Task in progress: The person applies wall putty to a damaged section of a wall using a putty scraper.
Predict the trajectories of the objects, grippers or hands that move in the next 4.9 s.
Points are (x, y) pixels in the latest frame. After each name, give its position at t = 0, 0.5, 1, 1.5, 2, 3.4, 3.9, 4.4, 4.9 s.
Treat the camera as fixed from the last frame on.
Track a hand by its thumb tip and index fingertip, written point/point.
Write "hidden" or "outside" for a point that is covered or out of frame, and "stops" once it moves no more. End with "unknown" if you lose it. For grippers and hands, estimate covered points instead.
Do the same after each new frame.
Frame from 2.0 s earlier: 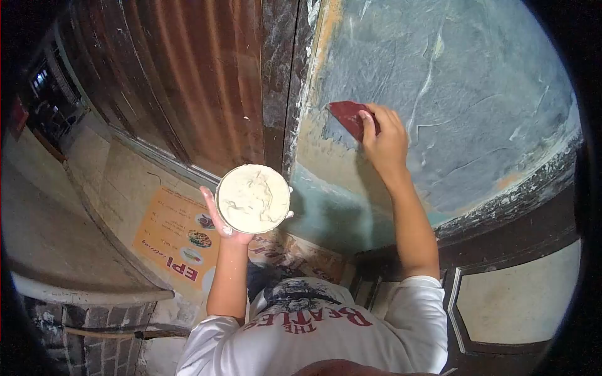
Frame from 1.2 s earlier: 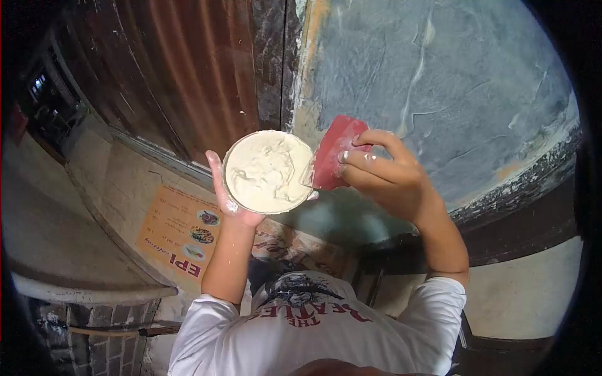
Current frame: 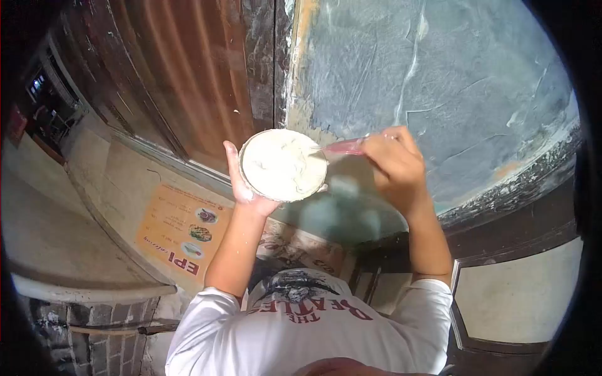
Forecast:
round tub of white putty: (283, 165) (256, 166) (248, 159) (246, 150) (241, 149) (238, 167) (254, 177) (269, 180) (272, 180)
red putty scraper: (348, 148) (328, 123) (327, 123) (326, 123) (328, 116) (337, 110) (324, 100) (349, 155) (342, 143)
left hand: (225, 143)/(284, 130) (204, 154)/(249, 136) (199, 146)/(243, 131) (197, 134)/(242, 122) (196, 134)/(239, 122) (190, 155)/(234, 139) (201, 162)/(248, 145) (199, 155)/(262, 134) (204, 154)/(269, 137)
right hand: (369, 157)/(360, 149) (339, 117)/(338, 112) (338, 117)/(338, 112) (337, 117)/(338, 113) (338, 112)/(339, 107) (346, 107)/(347, 101) (347, 93)/(348, 83) (345, 123)/(341, 128) (368, 160)/(356, 145)

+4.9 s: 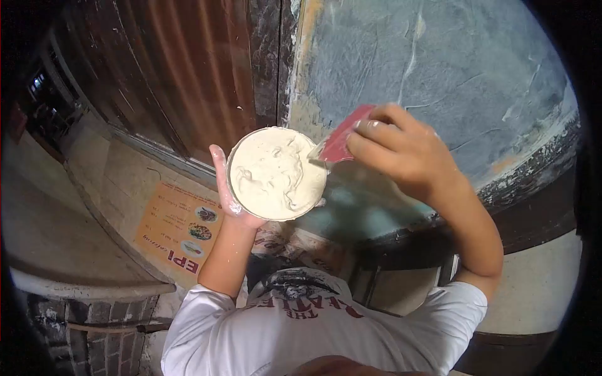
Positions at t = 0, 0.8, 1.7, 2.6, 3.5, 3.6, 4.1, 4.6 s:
round tub of white putty: (277, 174) (288, 185) (257, 190) (253, 188) (258, 188) (260, 185) (278, 184) (284, 184)
red putty scraper: (347, 136) (345, 138) (338, 121) (343, 114) (348, 99) (343, 116) (355, 141) (350, 145)
left hand: (211, 148)/(275, 132) (220, 150)/(292, 140) (199, 175)/(251, 155) (197, 173)/(244, 154) (195, 176)/(248, 152) (197, 171)/(251, 149) (207, 154)/(276, 134) (214, 151)/(284, 136)
right hand: (371, 153)/(360, 138) (361, 168)/(354, 157) (346, 118)/(347, 116) (348, 109)/(350, 105) (366, 99)/(362, 89) (368, 121)/(360, 107) (374, 176)/(366, 164) (362, 183)/(362, 173)

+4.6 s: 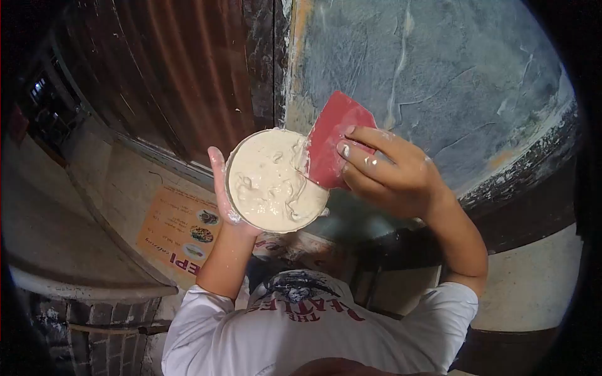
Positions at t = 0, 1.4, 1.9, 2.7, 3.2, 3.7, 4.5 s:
round tub of white putty: (277, 180) (251, 179) (248, 179) (251, 180) (264, 180) (280, 179) (296, 178)
red putty scraper: (339, 140) (336, 122) (341, 116) (345, 115) (339, 104) (343, 132) (350, 132)
left hand: (210, 150)/(277, 134) (195, 168)/(244, 148) stops
right hand: (352, 177)/(351, 166) (345, 116)/(346, 113) (351, 112)/(352, 107) (353, 111)/(353, 106) (360, 106)/(357, 95) (358, 166)/(349, 154) (368, 162)/(362, 146)

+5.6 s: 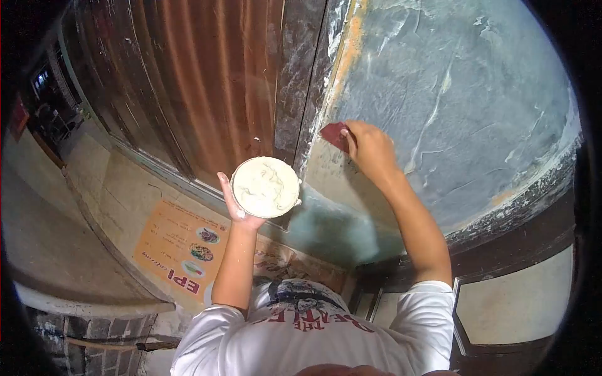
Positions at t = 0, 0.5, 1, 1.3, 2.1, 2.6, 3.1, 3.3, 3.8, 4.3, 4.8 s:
round tub of white putty: (265, 187) (255, 189) (253, 185) (253, 185) (266, 176) (270, 176) (283, 187) (275, 189) (256, 194) stops
red putty scraper: (338, 135) (340, 134) (348, 133) (346, 133) (325, 161) (335, 153) (357, 147) (362, 153) (367, 163) (368, 163) (375, 158)
left hand: (218, 174)/(259, 160) (208, 177)/(246, 163) (208, 173)/(246, 160) (209, 173)/(246, 159) (211, 148)/(265, 139) (210, 143)/(272, 134) (225, 153)/(286, 146) (220, 162)/(272, 151) (202, 173)/(250, 159) (206, 173)/(253, 161) (208, 172)/(255, 161)
right hand: (347, 132)/(349, 128) (350, 131)/(351, 126) (358, 128)/(359, 122) (357, 131)/(357, 126) (348, 184)/(337, 168) (348, 190)/(339, 174) (371, 171)/(368, 156) (377, 155)/(379, 148) (376, 158)/(378, 152) (377, 161)/(382, 155) (386, 156)/(388, 151)

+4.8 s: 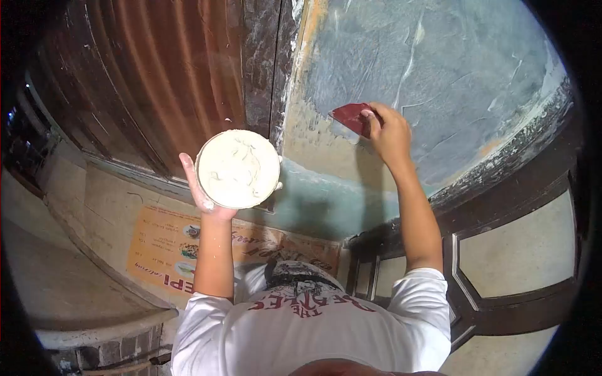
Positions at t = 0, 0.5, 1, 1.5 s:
red putty scraper: (354, 118) (349, 124) (347, 137) (353, 128)
right hand: (365, 113)/(367, 108) (361, 116)/(363, 111) (359, 127)/(360, 122) (363, 123)/(364, 117)

